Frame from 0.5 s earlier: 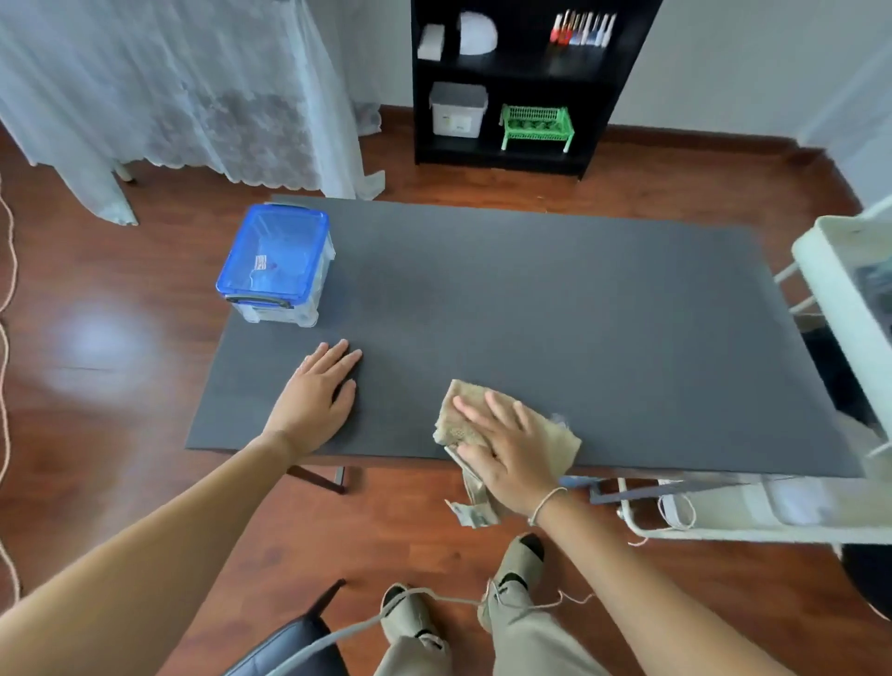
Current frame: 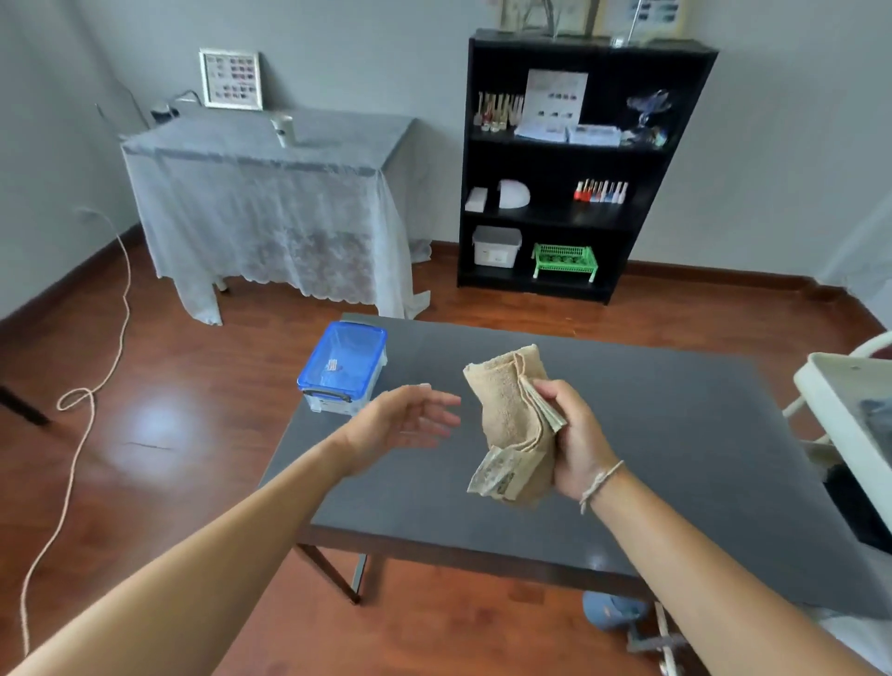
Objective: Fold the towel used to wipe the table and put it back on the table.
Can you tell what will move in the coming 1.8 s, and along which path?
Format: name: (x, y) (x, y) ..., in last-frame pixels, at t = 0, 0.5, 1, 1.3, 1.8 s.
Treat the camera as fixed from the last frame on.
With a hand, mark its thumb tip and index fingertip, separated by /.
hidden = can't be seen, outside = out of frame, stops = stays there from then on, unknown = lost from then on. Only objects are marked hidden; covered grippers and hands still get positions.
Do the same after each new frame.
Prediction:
beige towel: (513, 422) (539, 381) (471, 420) (394, 386) (333, 467)
left hand: (429, 392)/(460, 400) (522, 340)/(541, 330) (439, 375)/(443, 362) (347, 369)/(352, 353) (285, 469)/(293, 464)
right hand: (524, 384)/(509, 400) (584, 328)/(549, 321) (514, 395)/(525, 394) (444, 375)/(425, 361) (375, 477)/(363, 457)

